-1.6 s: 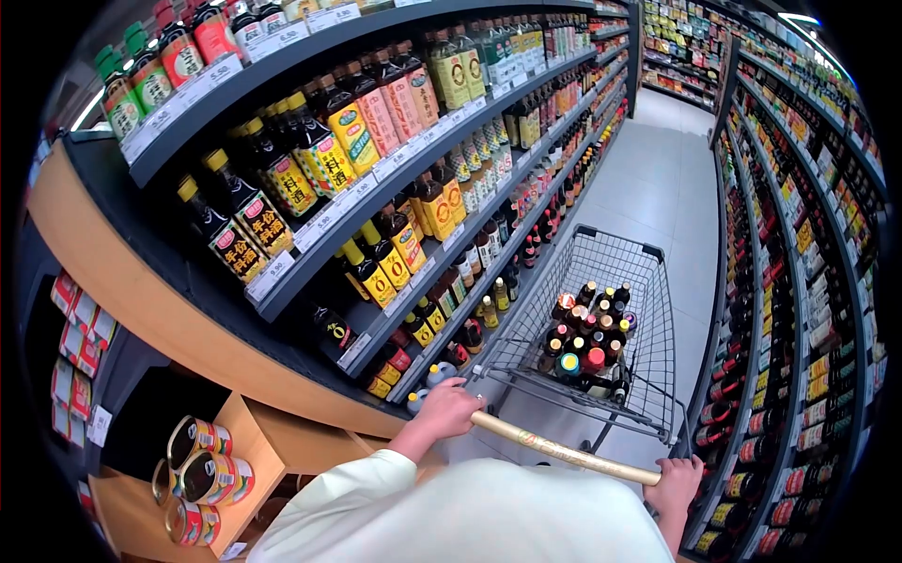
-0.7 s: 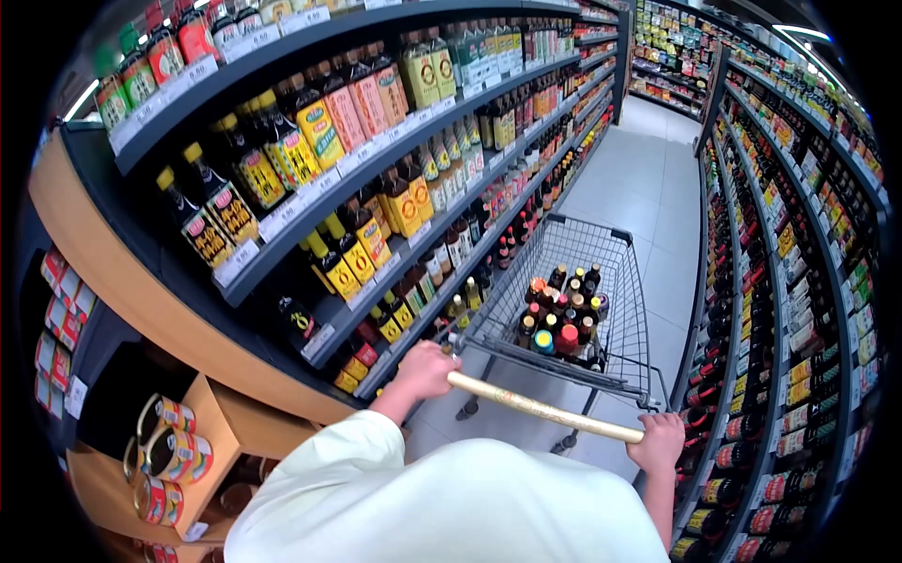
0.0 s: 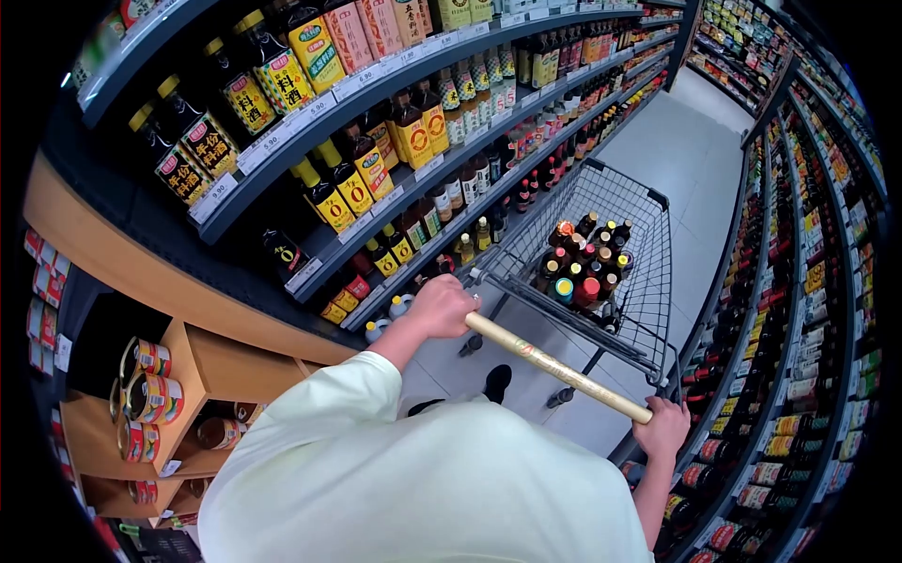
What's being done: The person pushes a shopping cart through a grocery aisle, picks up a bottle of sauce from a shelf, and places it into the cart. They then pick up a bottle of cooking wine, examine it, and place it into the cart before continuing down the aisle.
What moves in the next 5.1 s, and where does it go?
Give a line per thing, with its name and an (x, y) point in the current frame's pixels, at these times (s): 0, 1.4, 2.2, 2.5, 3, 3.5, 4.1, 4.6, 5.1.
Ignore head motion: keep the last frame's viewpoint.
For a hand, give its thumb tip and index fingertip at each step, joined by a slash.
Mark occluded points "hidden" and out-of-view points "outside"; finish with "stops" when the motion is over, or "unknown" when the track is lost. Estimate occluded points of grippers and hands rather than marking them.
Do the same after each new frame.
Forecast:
wire shopping cart with gold handle: (585, 279) (627, 188) (655, 170) (658, 163) (648, 147) (644, 136) (658, 133) (659, 132) (664, 127)
left hand: (468, 320)/(467, 315) (553, 219)/(557, 213) (579, 189)/(582, 184) (585, 181)/(587, 175) (591, 154)/(593, 150) (595, 133)/(599, 130) (604, 125)/(606, 123) stops
right hand: (639, 418)/(648, 404) (692, 315)/(697, 305) (705, 283)/(707, 272) (708, 273)/(709, 262) (701, 261)/(705, 254) (699, 236)/(702, 234) (701, 211)/(707, 211) (702, 212)/(707, 211) (705, 223)/(708, 219)

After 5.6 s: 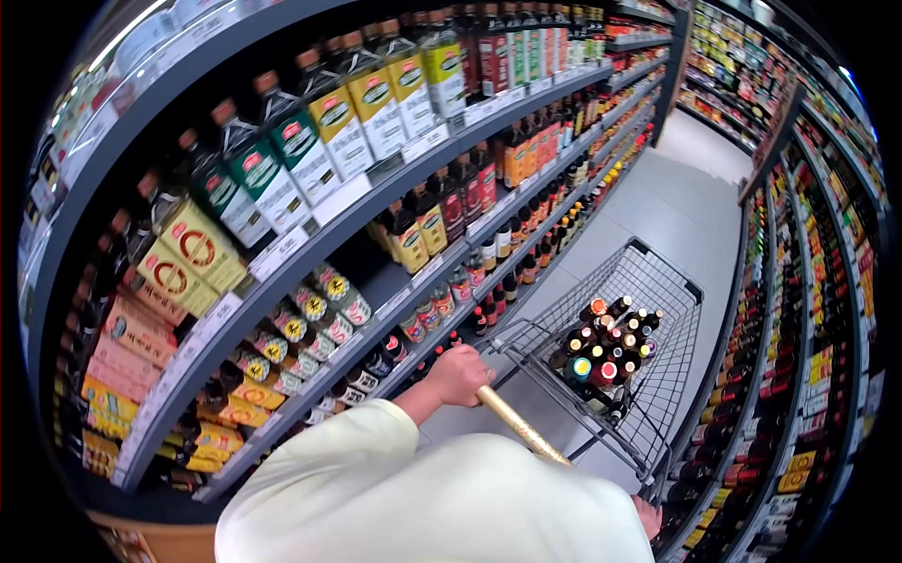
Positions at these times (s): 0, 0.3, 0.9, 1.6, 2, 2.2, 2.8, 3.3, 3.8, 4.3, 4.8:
wire shopping cart with gold handle: (609, 355) (610, 356) (605, 354) (599, 354) (585, 352) (572, 353) (542, 389) (527, 455) (516, 481) (469, 491) (463, 493)
left hand: (480, 388)/(484, 381) (490, 382)/(495, 373) (497, 381)/(499, 373) (495, 383)/(499, 373) (489, 384)/(492, 376) (481, 390)/(484, 381) (437, 419)/(438, 411) (409, 439)/(410, 433) (372, 474)/(374, 474) (350, 501)/(344, 500) (335, 505)/(338, 505)
right hand: (621, 507)/(631, 500) (633, 492)/(643, 484) (612, 425)/(620, 414) (589, 405)/(595, 391) (567, 396)/(572, 382) (559, 398)/(565, 384) (585, 481)/(596, 469) outside/(561, 555) outside outside outside

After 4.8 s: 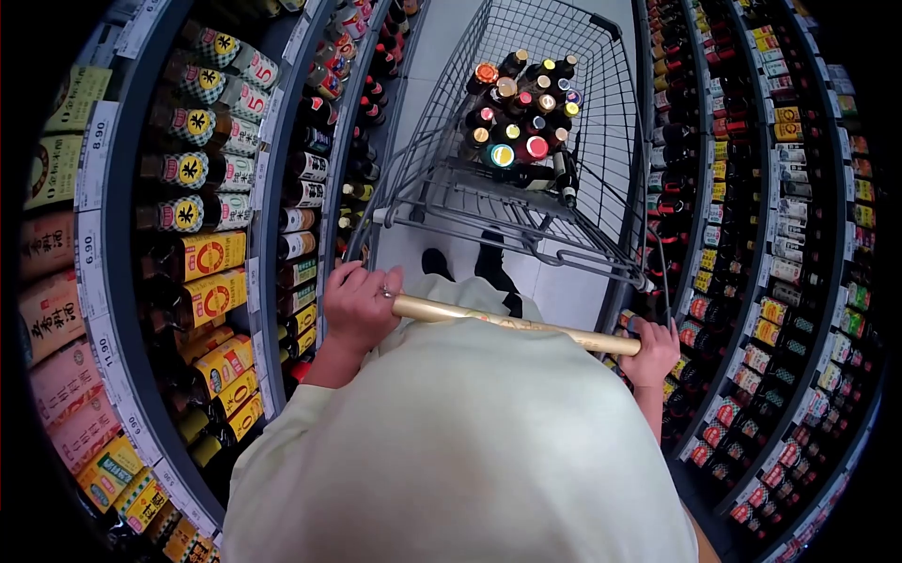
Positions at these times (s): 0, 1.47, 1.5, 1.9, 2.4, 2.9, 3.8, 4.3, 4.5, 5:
wire shopping cart with gold handle: (519, 148) (533, 133) (531, 131) (525, 126) (514, 117) (521, 116) (516, 115) (536, 120) stops
cooking wine bottle with peach label: hidden hidden hidden hidden hidden hidden (505, 65) (599, 30) (626, 95) (440, 168)
left hand: (390, 284)/(393, 280) (406, 236)/(397, 250) (404, 237)/(396, 250) (401, 235)/(405, 231) (407, 244)/(410, 243) (408, 240)/(407, 236) (416, 254)/(419, 227) (517, 227)/(454, 87) (560, 223)/(523, 82) (441, 301)/(382, 174)
right hand: (628, 335)/(636, 323) (639, 303)/(646, 291) (639, 303)/(646, 291) (632, 309)/(643, 296) (595, 144)/(594, 135) (514, 82)/(515, 67) (506, 56)/(517, 48) outside outside outside

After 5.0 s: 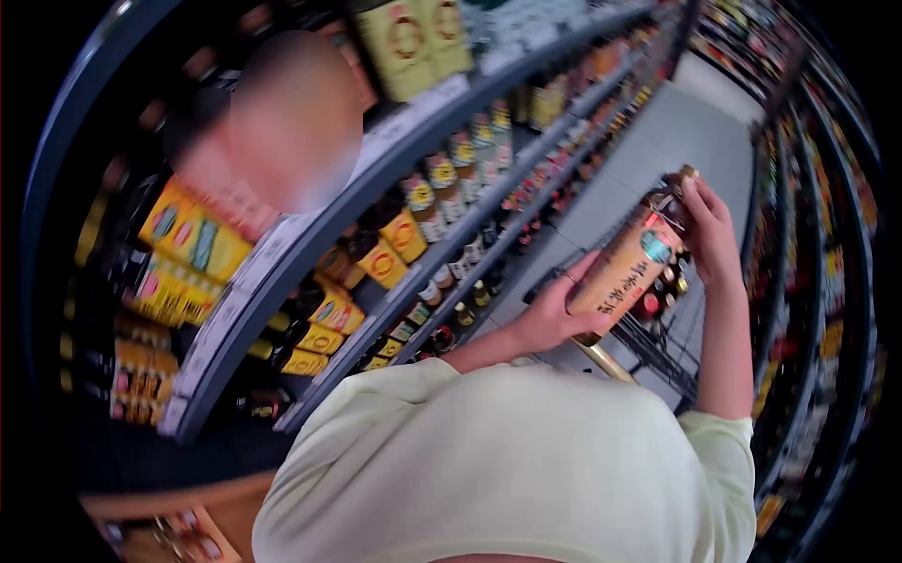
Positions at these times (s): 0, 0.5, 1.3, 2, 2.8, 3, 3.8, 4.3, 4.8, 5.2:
wire shopping cart with gold handle: (651, 312) (651, 312) (651, 312) (651, 312) (651, 312) (651, 312) (646, 291) (648, 290) (648, 287) (655, 276)
cooking wine bottle with peach label: (634, 260) (448, 43) (352, 46) (355, 54) (355, 61) (358, 70) stops
left hand: (607, 323)/(601, 253) (453, 141)/(374, 68) (420, 156)/(378, 101) (424, 160)/(386, 107) (433, 160)/(399, 112) (493, 222)/(488, 183) (542, 323)/(552, 310) (541, 320)/(547, 315) (548, 315)/(558, 308) (558, 304)/(577, 291)
right hand: (686, 180)/(670, 178) outside outside (298, 7)/outside outside (451, 54)/(460, 36) (673, 445)/(693, 427) (690, 440)/(695, 433) (694, 429)/(698, 427) (699, 413)/(704, 406)

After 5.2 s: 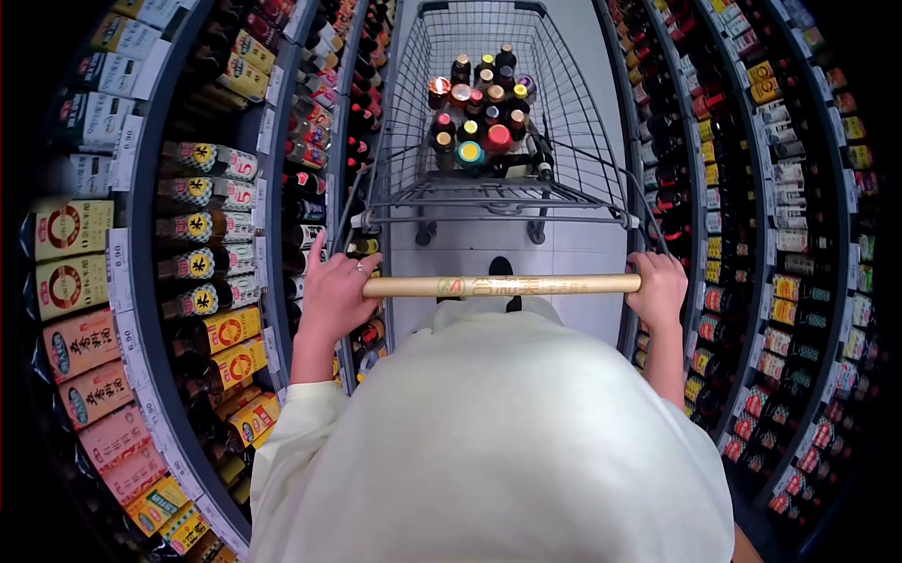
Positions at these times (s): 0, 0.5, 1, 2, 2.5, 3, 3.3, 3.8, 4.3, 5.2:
wire shopping cart with gold handle: (486, 134) (469, 115) (472, 117) (454, 89) (428, 27) outside outside outside outside outside
left hand: (371, 292)/(378, 263) (364, 258)/(369, 241) (365, 247)/(370, 232) (357, 198)/(354, 187) (354, 147)/(356, 133) (352, 87)/(352, 81) (358, 55)/(356, 50) (382, 13)/(379, 10) outside outside
right hand: (633, 273)/(635, 264) (633, 254)/(630, 242) (631, 242)/(628, 229) (626, 193)/(619, 174) (616, 141)/(612, 131) (604, 99)/(601, 89) (597, 67)/(596, 61) (597, 24)/(594, 17) outside outside

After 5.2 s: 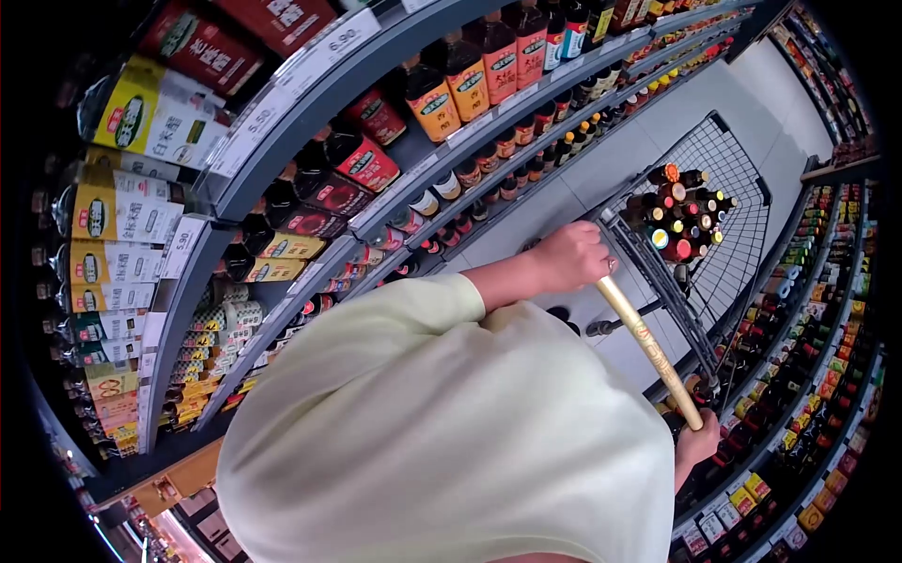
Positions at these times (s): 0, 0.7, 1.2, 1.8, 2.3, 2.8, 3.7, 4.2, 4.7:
wire shopping cart with gold handle: (676, 236) (746, 209) (765, 182) (774, 142) (782, 116) (794, 104) (799, 75) (803, 70) (813, 75)
left hand: (598, 267)/(600, 267) (646, 204)/(654, 206) (676, 177)/(681, 178) (714, 137)/(718, 135) (734, 105)/(736, 105) (750, 85)/(752, 84) (770, 59)/(772, 59) (778, 55)/(782, 55) (788, 54)/(789, 55)
right hand: (696, 422)/(701, 415) (741, 366)/(745, 360) (761, 337)/(765, 333) (784, 291)/(788, 285) (804, 248)/(807, 243) (814, 213)/(816, 209) (827, 164)/(828, 160) (832, 148)/(833, 146) (835, 139)/(835, 135)

